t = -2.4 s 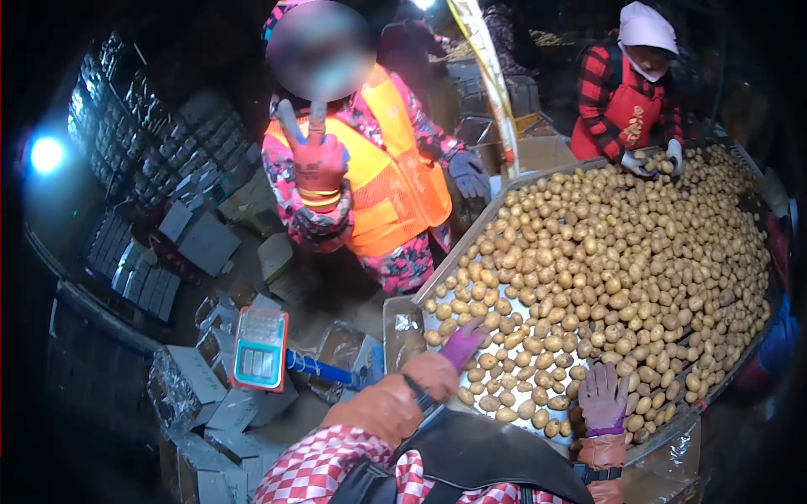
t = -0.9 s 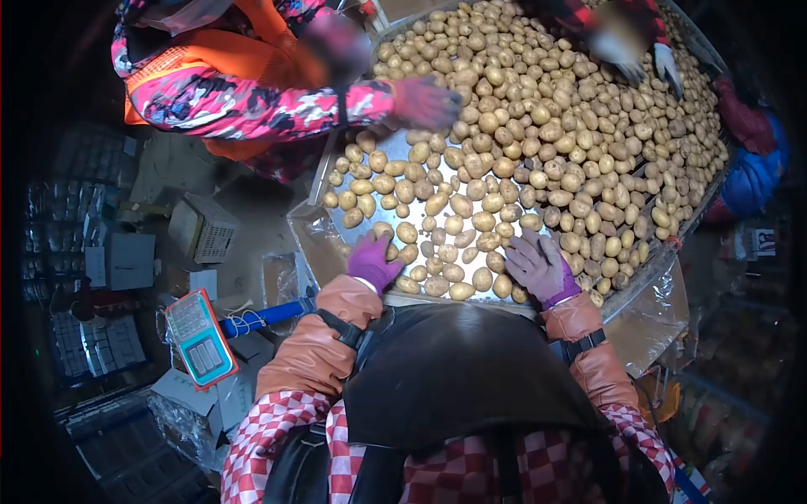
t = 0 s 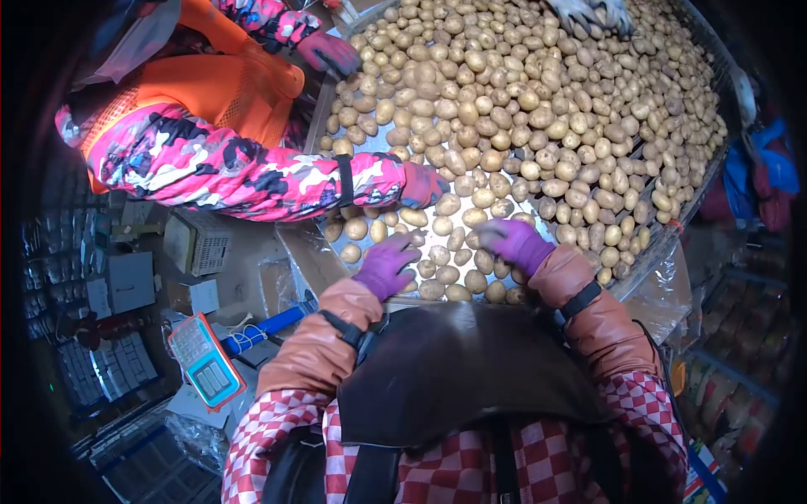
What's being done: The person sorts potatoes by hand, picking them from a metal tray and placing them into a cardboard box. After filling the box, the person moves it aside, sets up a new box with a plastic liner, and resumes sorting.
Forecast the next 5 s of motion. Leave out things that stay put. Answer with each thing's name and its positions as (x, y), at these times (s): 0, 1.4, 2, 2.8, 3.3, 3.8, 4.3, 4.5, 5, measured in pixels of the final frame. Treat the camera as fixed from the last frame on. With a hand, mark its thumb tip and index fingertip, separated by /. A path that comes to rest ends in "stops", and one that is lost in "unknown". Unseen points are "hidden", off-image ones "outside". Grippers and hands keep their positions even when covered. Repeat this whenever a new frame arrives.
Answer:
oblong yellow potato: hidden (505, 276) (545, 299) hidden hidden hidden hidden hidden hidden
small tan potato: hidden (458, 208) (516, 269) hidden hidden hidden hidden hidden hidden
large oblong potato: hidden hidden hidden hidden (390, 164) (390, 164) (433, 190) (449, 200) (487, 225)
oval yellow potato: hidden hidden hidden hidden hidden (398, 180) (420, 169) (428, 165) (504, 198)
left hand: (411, 275)/(420, 254) (463, 217)/(448, 194) (522, 274)/(526, 249) (384, 277)/(384, 260) (417, 241)/(419, 210) (389, 262)/(381, 235) (404, 171)/(392, 150) (391, 167)/(385, 153) (480, 218)/(485, 189)
right hand: (487, 243)/(479, 233) (512, 267)/(499, 253) (534, 296)/(541, 276) (540, 261)/(537, 265) (475, 267)/(467, 250) (439, 168)/(430, 150) (445, 173)/(452, 175) (433, 173)/(425, 146) (522, 198)/(488, 190)

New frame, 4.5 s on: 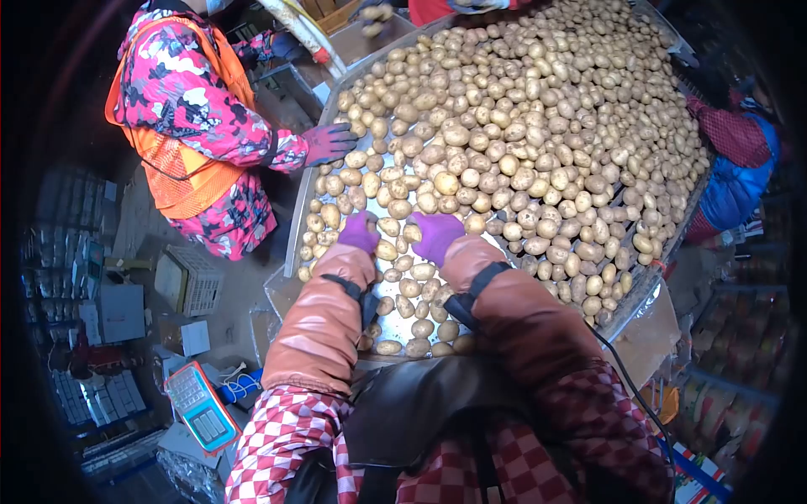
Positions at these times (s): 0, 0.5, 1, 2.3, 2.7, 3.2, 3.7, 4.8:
large oblong potato: (433, 272) (469, 292) (629, 375) hidden hidden hidden hidden hidden
oval yellow potato: (414, 232) (485, 267) hidden hidden hidden hidden hidden hidden
left hand: (378, 230)/(372, 216) (462, 293)/(467, 262) (457, 341)/(472, 312) (411, 341)/(401, 310) (414, 345)/(404, 316) (424, 335)/(406, 302) (417, 340)/(400, 305) (374, 311)/(363, 272)
right hand: (418, 240)/(410, 214) (503, 266)/(470, 260) (631, 376)/(619, 357) (569, 288)/(576, 257) (563, 295)/(573, 262) (564, 297)/(574, 270) (608, 314)/(610, 295) unknown

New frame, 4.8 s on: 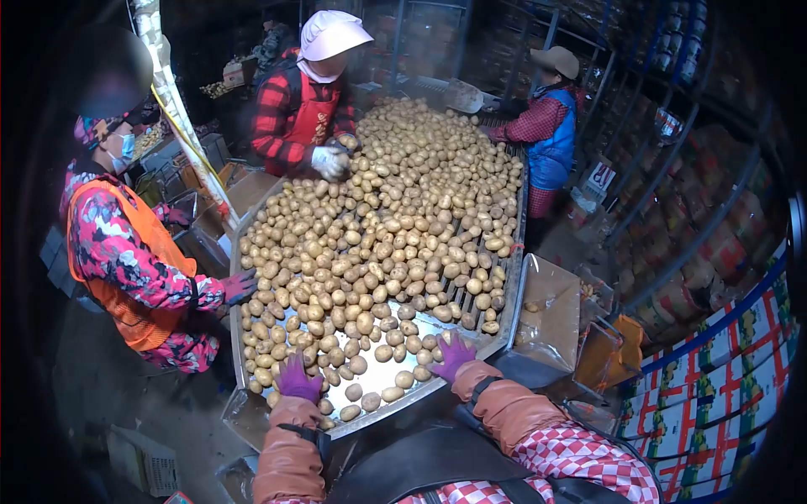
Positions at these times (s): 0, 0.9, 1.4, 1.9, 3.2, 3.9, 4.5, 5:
left hand: (322, 379)/(301, 351) (352, 416)/(338, 394) (335, 349)/(307, 325) (379, 367)/(381, 354) (252, 346)/(273, 326) (356, 380)/(348, 363) (351, 374)/(343, 367) (361, 367)/(343, 352)

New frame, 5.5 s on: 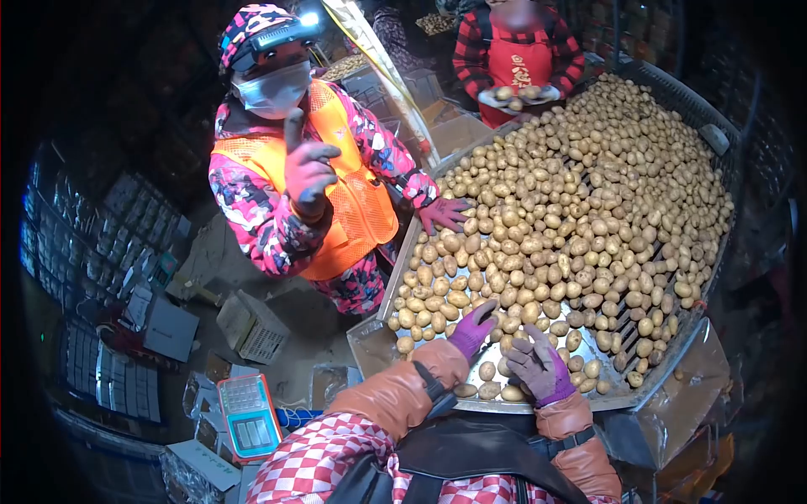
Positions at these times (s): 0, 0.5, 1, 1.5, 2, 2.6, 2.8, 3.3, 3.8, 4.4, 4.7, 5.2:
left hand: (496, 319)/(494, 301) (477, 345)/(477, 334) (504, 337)/(504, 302) (501, 334)/(513, 282) (515, 299)/(523, 272) (462, 368)/(460, 336) (466, 369)/(461, 337) (484, 372)/(478, 340) (475, 357)/(469, 336) (481, 367)/(477, 338) (473, 366)/(473, 336) (461, 369)/(458, 348)
right hand: (543, 343)/(531, 329) (537, 351)/(527, 337) (535, 363)/(532, 334) (521, 324)/(507, 289) (560, 338)/(542, 321) (522, 393)/(502, 353) (537, 325)/(550, 281) (497, 329)/(544, 251) (490, 310)/(586, 200) (491, 332)/(529, 272) (503, 368)/(517, 335) (530, 369)/(534, 349)

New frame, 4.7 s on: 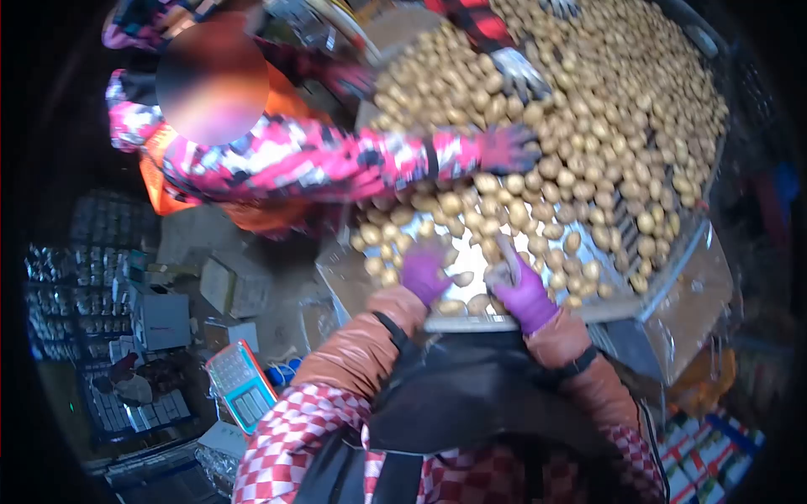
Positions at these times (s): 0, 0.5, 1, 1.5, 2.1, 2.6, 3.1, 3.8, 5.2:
round yellow potato: hidden hidden hidden (435, 227) (460, 267) (475, 243) (681, 301) hidden hidden
left hand: (457, 279)/(450, 244) (444, 284)/(436, 260) (435, 218)/(432, 196) (450, 231)/(429, 212) (472, 279)/(459, 249) (484, 257)/(474, 235) (441, 268)/(437, 254) (464, 303)/(470, 278) (478, 293)/(482, 263)
right hand: (490, 282)/(501, 239) (522, 278)/(525, 253) (473, 311)/(459, 287) (496, 253)/(517, 203) (467, 238)/(697, 27) (499, 255)/(512, 223) (688, 295)/(674, 276) (509, 233)/(510, 207) (531, 260)/(528, 245)

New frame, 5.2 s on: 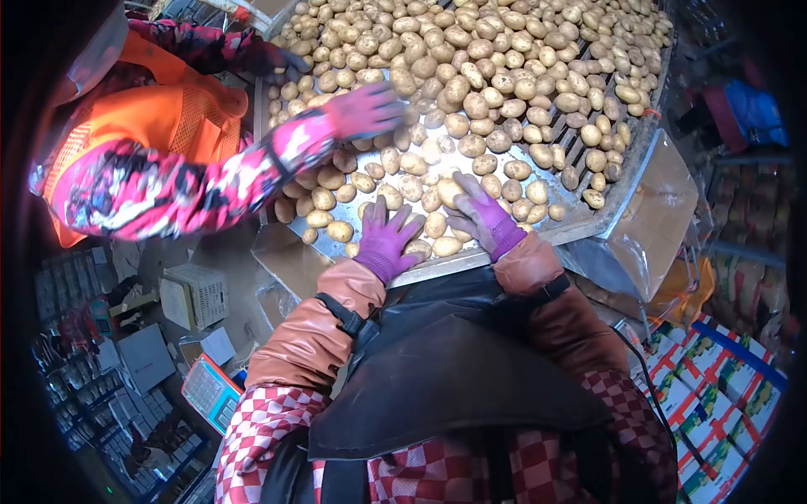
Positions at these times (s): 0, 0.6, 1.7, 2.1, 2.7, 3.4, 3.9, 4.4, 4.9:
round yellow potato: hidden hidden hidden hidden (342, 151) (457, 231) (582, 221) hidden hidden
oval tan potato: hidden hidden hidden hidden hidden (363, 166) (577, 195) hidden hidden
left hand: (411, 242)/(408, 209) (339, 246)/(334, 234) (378, 198)/(375, 178) (354, 152)/(340, 127) (360, 152)/(336, 138) (365, 178)/(363, 155) (343, 215)/(321, 194) (323, 178)/(309, 160) (382, 171)/(373, 153)
right hand: (461, 195)/(456, 178) (436, 221)/(429, 189) (458, 218)/(451, 196) (453, 210)/(446, 188) (446, 206)/(434, 189) (444, 228)/(437, 208) (598, 197)/(579, 181) (482, 205)/(471, 201) (434, 198)/(426, 179)

